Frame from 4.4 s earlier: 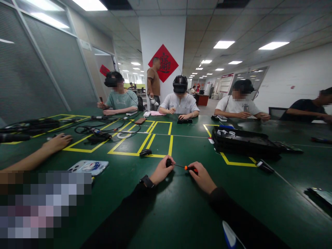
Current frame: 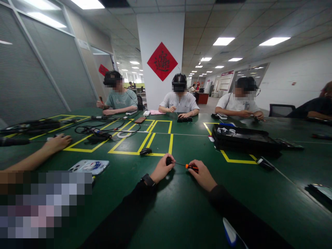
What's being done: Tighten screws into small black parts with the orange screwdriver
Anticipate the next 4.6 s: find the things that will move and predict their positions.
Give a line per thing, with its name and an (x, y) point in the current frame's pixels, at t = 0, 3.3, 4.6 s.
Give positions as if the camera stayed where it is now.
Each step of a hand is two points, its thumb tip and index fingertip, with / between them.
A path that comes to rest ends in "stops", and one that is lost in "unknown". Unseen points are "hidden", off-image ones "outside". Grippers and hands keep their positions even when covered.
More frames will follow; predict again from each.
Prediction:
right hand: (190, 169)/(189, 167) (205, 180)/(200, 180) (191, 166)/(188, 164)

